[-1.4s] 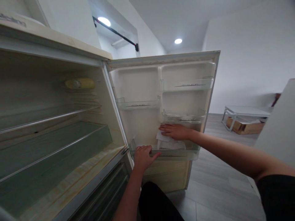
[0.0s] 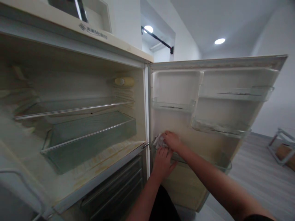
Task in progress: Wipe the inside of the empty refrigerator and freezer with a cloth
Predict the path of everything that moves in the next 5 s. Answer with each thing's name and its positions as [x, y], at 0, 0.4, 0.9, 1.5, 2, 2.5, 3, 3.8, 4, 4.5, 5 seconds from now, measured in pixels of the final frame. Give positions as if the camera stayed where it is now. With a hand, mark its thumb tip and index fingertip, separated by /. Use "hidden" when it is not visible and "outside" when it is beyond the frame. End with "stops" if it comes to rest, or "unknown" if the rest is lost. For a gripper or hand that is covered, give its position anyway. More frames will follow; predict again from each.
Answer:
white cloth: [160, 141] [160, 151] [198, 157] [181, 155] [176, 155] [165, 153] [153, 150] [177, 154] [172, 156] [167, 168] [180, 161]
left hand: [177, 161]/[172, 152] [167, 162]/[161, 150] [166, 162]/[163, 148] [166, 161]/[163, 148] [164, 161]/[162, 148] [166, 161]/[163, 148] [154, 164]/[152, 157] [161, 163]/[160, 151] [160, 160]/[162, 146] [162, 161]/[161, 146] [162, 159]/[160, 146]
right hand: [166, 139]/[164, 137] [160, 152]/[156, 152] [201, 156]/[197, 154] [181, 154]/[176, 152] [179, 154]/[174, 154] unknown

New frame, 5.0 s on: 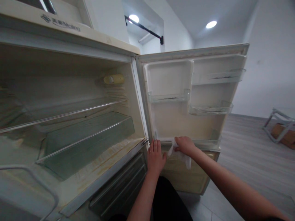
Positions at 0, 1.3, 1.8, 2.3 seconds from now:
white cloth: [181, 153] [235, 151] [174, 157] [179, 157]
right hand: [177, 149]/[177, 142] [228, 154]/[227, 154] [172, 153]/[160, 151] [183, 152]/[179, 148]

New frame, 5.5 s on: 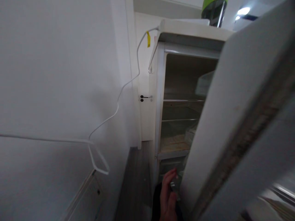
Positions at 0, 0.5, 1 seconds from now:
white cloth: hidden [188, 213] [198, 216]
white refrigerator door with shelves: [226, 117] [197, 99] [194, 98]
left hand: [175, 195]/[179, 178] [174, 163]/[156, 150] [172, 153]/[153, 142]

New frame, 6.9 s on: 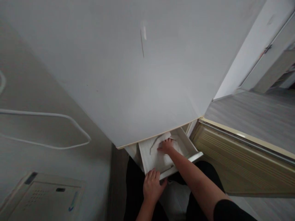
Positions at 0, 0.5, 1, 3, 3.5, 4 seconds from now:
white cloth: [166, 147] [152, 149] [168, 143] [158, 166] [189, 134] [182, 135]
left hand: [166, 178]/[161, 175] [166, 178]/[161, 175] [165, 177]/[162, 177] [162, 177]/[163, 173] [160, 175]/[161, 175] [160, 175]/[161, 174]
right hand: [158, 147]/[163, 142] [149, 151]/[149, 141] [164, 151]/[169, 139] [166, 167]/[167, 168] [194, 135]/[191, 136] [184, 145]/[179, 137]

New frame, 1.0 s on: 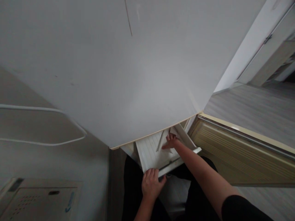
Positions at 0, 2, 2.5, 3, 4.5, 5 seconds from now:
white cloth: [166, 139] [156, 164] [187, 131] [180, 132] hidden [174, 153]
left hand: [163, 175]/[160, 175] [161, 176]/[161, 171] [159, 174]/[160, 173] [159, 173]/[160, 173] [157, 175]/[156, 168] [159, 177]/[159, 172]
right hand: [162, 148]/[167, 136] [164, 165]/[166, 166] [193, 132]/[190, 133] [183, 142]/[178, 134] unknown

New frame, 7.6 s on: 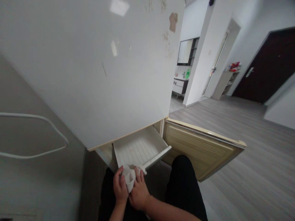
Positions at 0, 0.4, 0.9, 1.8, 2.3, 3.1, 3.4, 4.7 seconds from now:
white cloth: [130, 176] [135, 177] [135, 178] [148, 162] [159, 152] [162, 146] [163, 146] hidden
left hand: [123, 175]/[123, 169] [128, 175]/[129, 173] [129, 174]/[128, 173] [128, 174]/[127, 171] [133, 176]/[132, 173] [133, 183]/[130, 174] [129, 187]/[128, 175] [132, 183]/[122, 172]
right hand: [131, 193]/[124, 179] [135, 193]/[130, 177] [136, 193]/[129, 180] [147, 172]/[146, 161] [155, 157]/[155, 153] [159, 147]/[160, 152] [160, 148]/[161, 152] unknown

